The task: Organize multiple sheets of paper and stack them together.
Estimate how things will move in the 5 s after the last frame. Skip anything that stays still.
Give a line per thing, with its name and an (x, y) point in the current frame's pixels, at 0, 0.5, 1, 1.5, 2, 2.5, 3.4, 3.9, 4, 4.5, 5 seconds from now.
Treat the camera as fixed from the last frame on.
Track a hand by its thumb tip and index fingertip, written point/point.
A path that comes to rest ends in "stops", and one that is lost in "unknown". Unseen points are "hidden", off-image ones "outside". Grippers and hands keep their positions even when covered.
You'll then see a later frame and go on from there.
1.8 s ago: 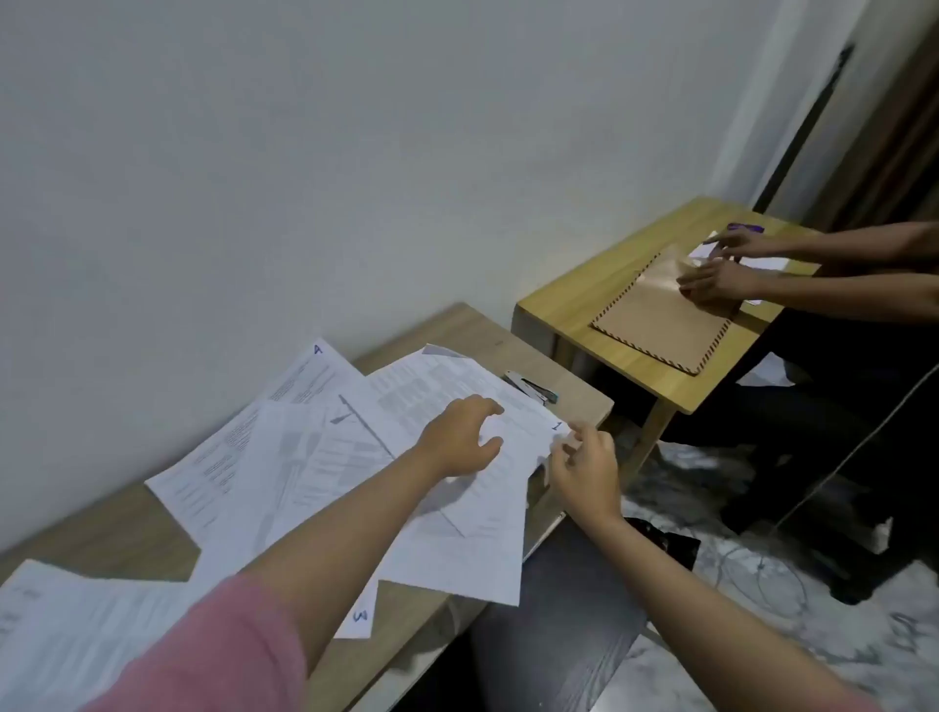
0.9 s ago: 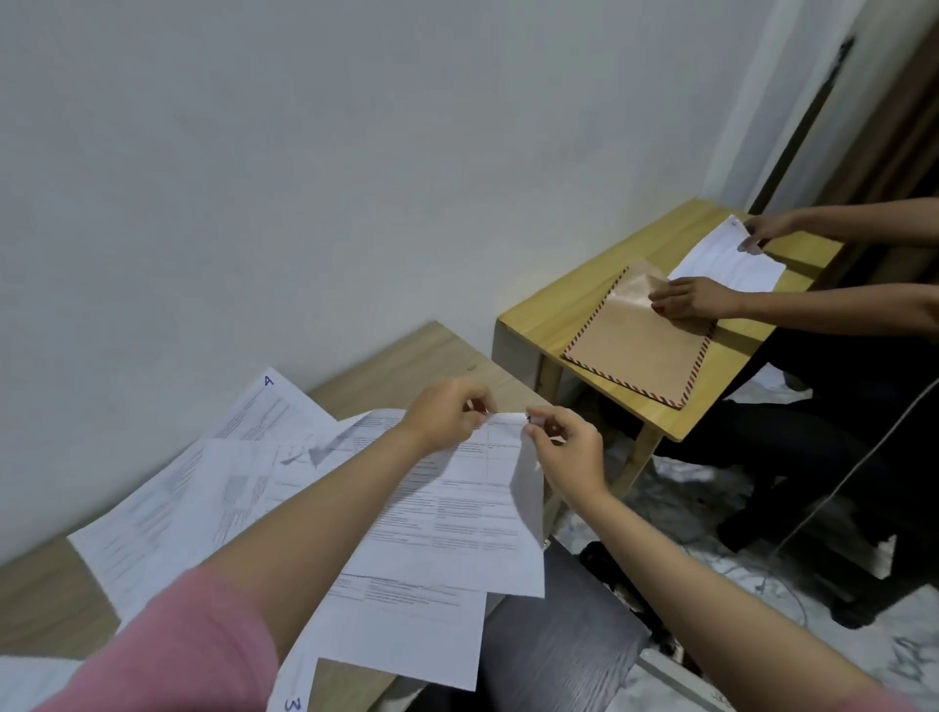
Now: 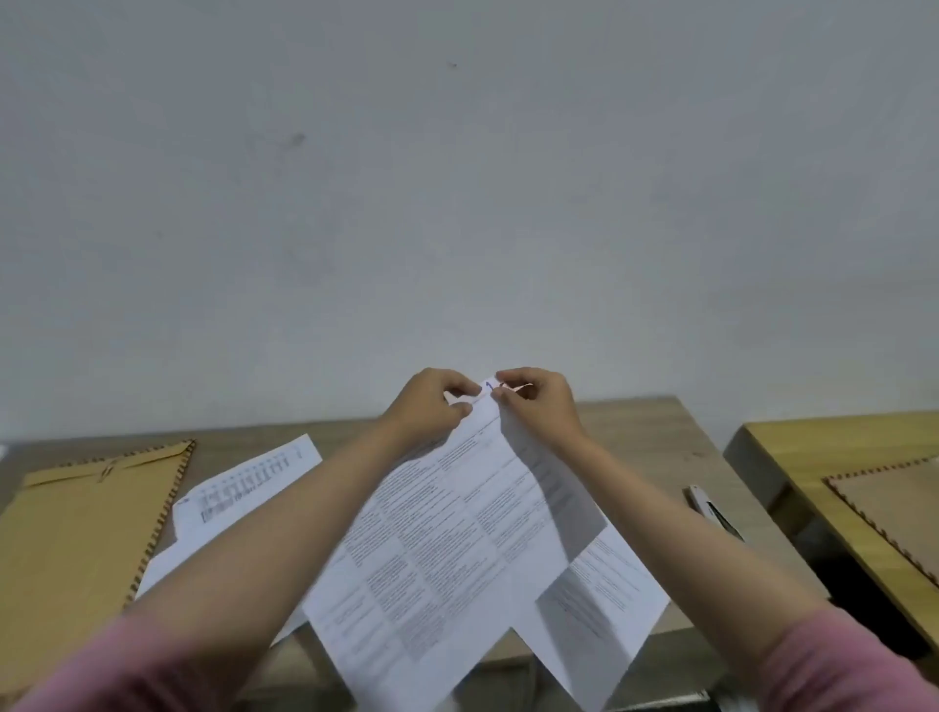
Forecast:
printed sheet marked 1: (452, 546) (438, 651) (452, 680) (438, 703) (435, 702) (508, 598) (582, 569) (591, 574) (590, 572) (577, 565) (568, 560)
printed sheet marked 2: (575, 590) (575, 590) (563, 559) (553, 555) (555, 560) (621, 547) hidden hidden hidden hidden hidden
left hand: (467, 402)/(477, 389) (438, 521)/(451, 507) (425, 550)/(439, 529) (427, 548)/(441, 529) (434, 545)/(449, 525) (512, 482)/(544, 472) (595, 456)/(629, 452) (620, 455)/(633, 447) (619, 453)/(632, 442) (615, 441)/(627, 431) (604, 447)/(634, 435)
right hand: (496, 390)/(495, 378) (514, 475)/(508, 461) (518, 505)/(524, 481) (634, 589)/(667, 569) (632, 577)/(648, 550) (666, 511)/(668, 489) (660, 468)/(656, 436) (661, 462)/(665, 436) (661, 461)/(665, 433) (652, 463)/(661, 431) (651, 447)/(653, 426)

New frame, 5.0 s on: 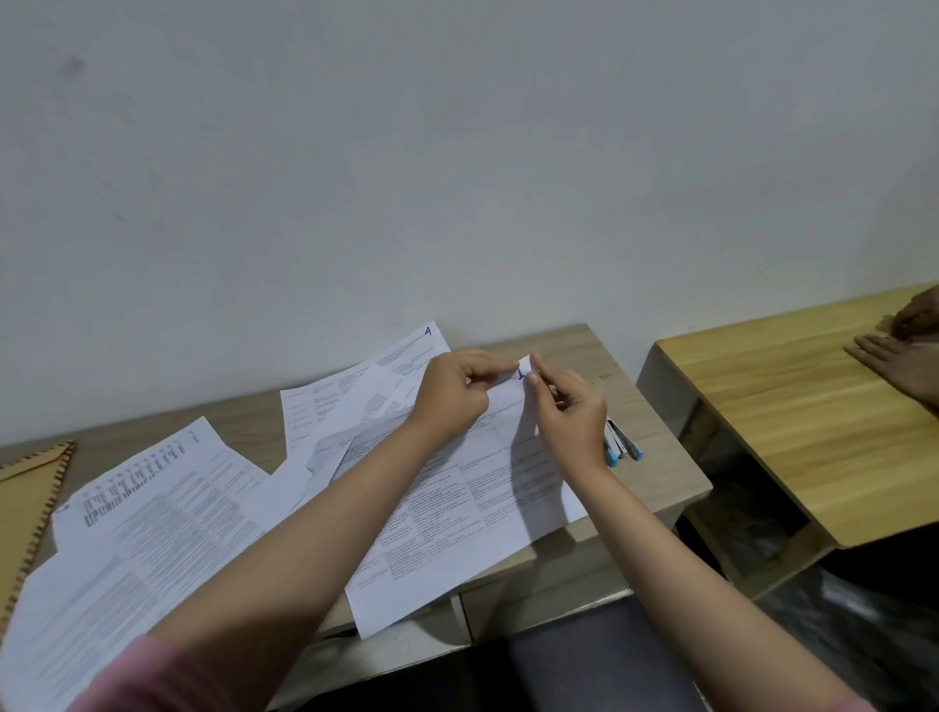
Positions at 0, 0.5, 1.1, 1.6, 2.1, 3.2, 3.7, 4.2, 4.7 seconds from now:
printed sheet marked 1: (458, 499) (458, 500) (332, 617) (318, 621) (288, 654) (287, 620) (336, 549) (400, 474) (421, 392)
printed sheet marked 3: (345, 445) (345, 445) (345, 445) (358, 475) (357, 496) (332, 431) (251, 436) (328, 375) (336, 334)
left hand: (486, 383)/(513, 367) (482, 384)/(492, 372) (296, 476)/(302, 463) (268, 549)/(278, 535) (268, 559)/(278, 544) (327, 506)/(341, 494) (367, 416)/(391, 404) (447, 366)/(455, 374) (451, 292)/(464, 285)
right hand: (530, 377)/(532, 355) (515, 387)/(514, 359) (358, 428)/(350, 412) (406, 440)/(436, 422) (399, 487)/(410, 464) (433, 464)/(427, 446) (444, 394)/(423, 387) (476, 376)/(476, 344) (487, 290)/(489, 260)

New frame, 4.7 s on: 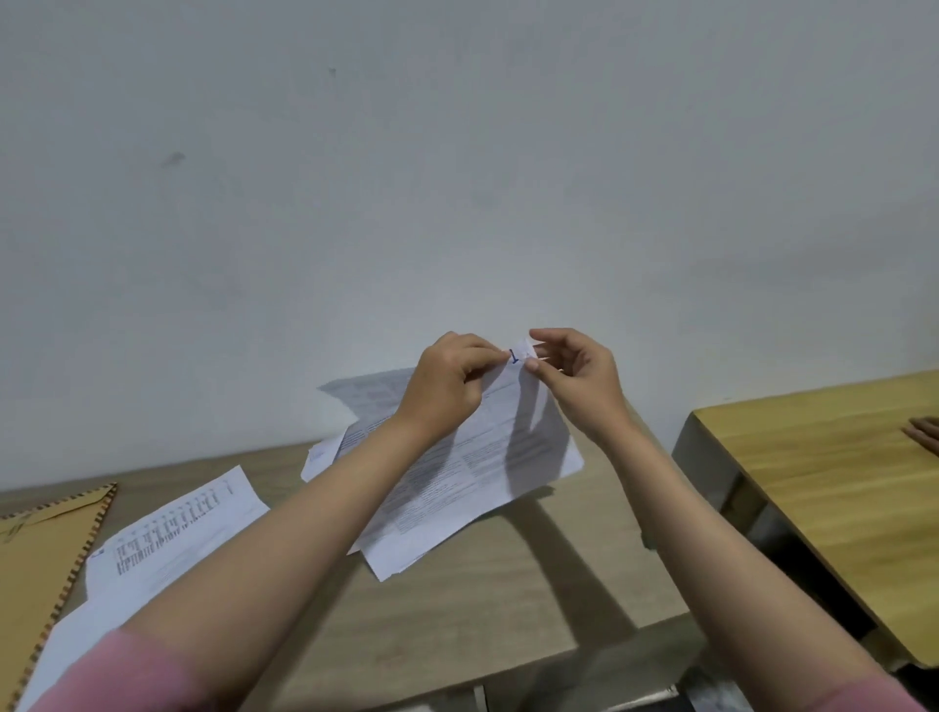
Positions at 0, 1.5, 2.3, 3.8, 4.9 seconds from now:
printed sheet marked 1: (458, 462) (426, 594) (412, 630) (463, 564) (467, 576)
printed sheet marked 4: (326, 455) (326, 455) (405, 463) (349, 536) (337, 553)
left hand: (491, 364)/(505, 358) (441, 462)/(449, 455) (407, 492)/(417, 481) (465, 436)/(476, 423) (465, 447)/(477, 426)
right hand: (527, 363)/(530, 335) (474, 461)/(471, 453) (489, 446)/(481, 428) (514, 450)/(511, 430) (510, 438)/(505, 422)

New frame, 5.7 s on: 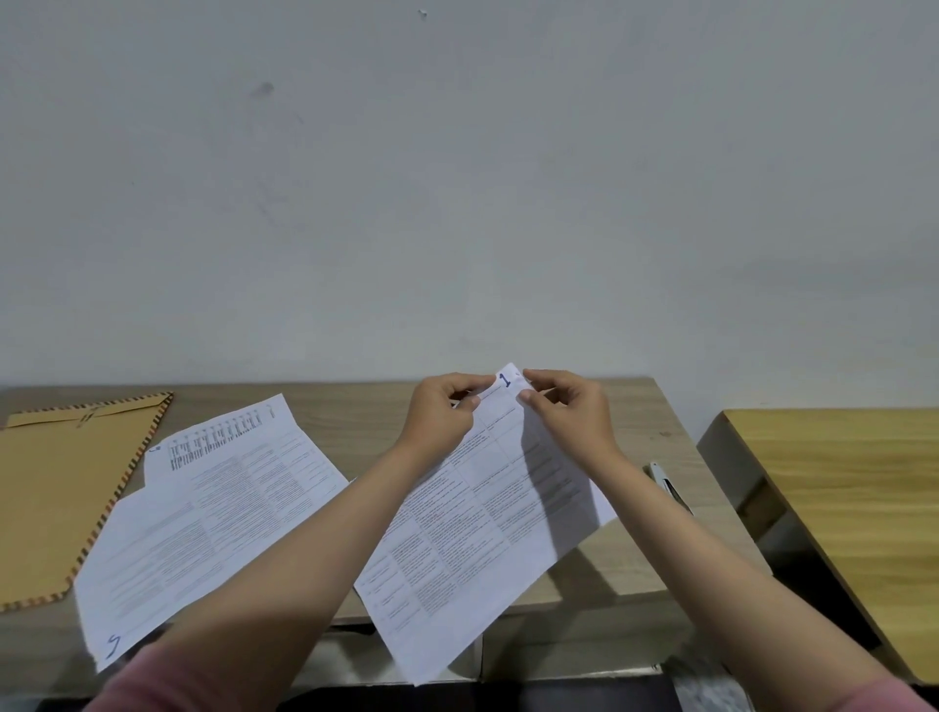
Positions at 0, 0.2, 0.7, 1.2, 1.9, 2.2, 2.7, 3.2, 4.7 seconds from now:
printed sheet marked 1: (477, 517) (473, 517) (368, 591) (165, 692) (164, 666) (145, 655) (150, 646) (169, 525) (239, 500)
printed sheet marked 5: (202, 536) (202, 536) (202, 536) (223, 509) (300, 475) (319, 492) (323, 497) (323, 468) (111, 510)
left hand: (476, 398)/(496, 375) (473, 397)/(488, 391) (343, 448)/(346, 437) (126, 578)/(131, 565) (145, 534)/(154, 520) (135, 534)/(141, 520) (133, 527)/(140, 513) (138, 412)/(138, 396) (228, 380)/(237, 367)
right hand: (522, 393)/(523, 373) (515, 391)/(515, 371) (377, 431)/(369, 414) (209, 518)/(199, 504) (223, 476)/(221, 462) (212, 479)/(180, 464) (211, 444)/(191, 452) (213, 362)/(206, 354) (273, 373)/(263, 348)

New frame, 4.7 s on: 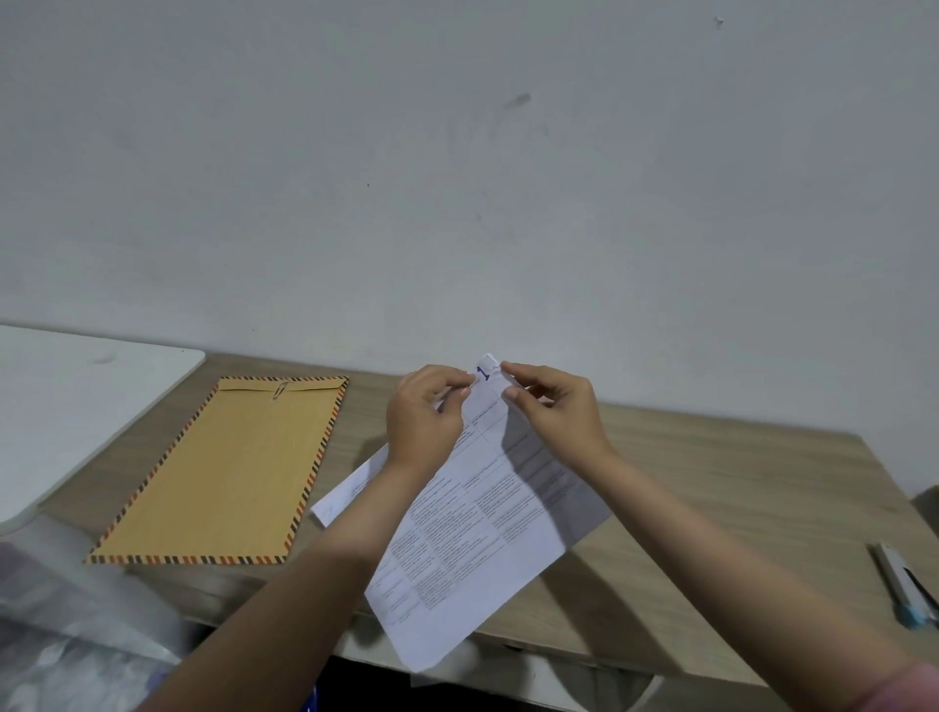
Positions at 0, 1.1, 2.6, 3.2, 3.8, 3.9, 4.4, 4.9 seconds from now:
printed sheet marked 1: (472, 514) (409, 574) (512, 527) (528, 523) (537, 522) (538, 522) (542, 517) (551, 509)
left hand: (462, 389)/(475, 379) (415, 456)/(422, 442) (519, 399)/(527, 380) (535, 399)/(543, 383) (542, 397)/(551, 380) (542, 394)/(552, 377) (554, 391)/(569, 375) (568, 374)/(581, 367)
right hand: (508, 389)/(504, 364) (522, 436)/(542, 416) (553, 403)/(559, 390) (580, 404)/(570, 374) (578, 395)/(582, 381) (581, 392)/(585, 381) (594, 385)/(593, 363) (603, 375)/(611, 356)

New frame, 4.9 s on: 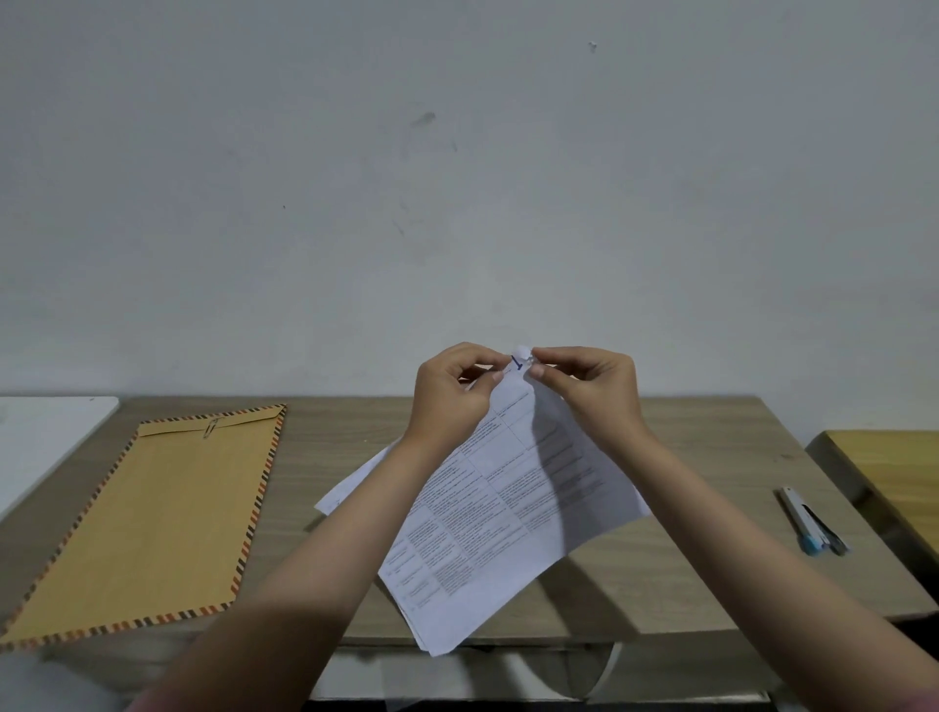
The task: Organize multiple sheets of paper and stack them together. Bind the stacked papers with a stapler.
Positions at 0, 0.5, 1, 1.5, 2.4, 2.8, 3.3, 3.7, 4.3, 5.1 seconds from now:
printed sheet marked 1: (496, 502) (504, 492) (550, 498) (637, 549) (671, 580) (675, 569) (654, 529) (646, 532) (633, 533) (626, 548)
small white and blue stapler: (810, 521) (810, 521) (810, 521) (810, 521) (844, 505) (795, 490) (793, 489) (771, 497) (745, 491) (723, 485)
left hand: (498, 373)/(509, 364) (509, 368)/(524, 349) (567, 376)/(581, 363) (668, 419)/(688, 416) (702, 464)/(722, 463) (717, 459)/(740, 458) (721, 464)/(751, 471) (724, 476)/(740, 477) (711, 477)/(727, 477) (695, 475)/(709, 475)
right hand: (529, 370)/(533, 351) (547, 369)/(546, 349) (598, 370)/(604, 356) (699, 423)/(701, 414) (813, 505)/(856, 485) (778, 495)/(784, 460) (772, 488)/(768, 461) (753, 498)/(744, 482) (739, 493)/(734, 487) (720, 489)/(719, 484)

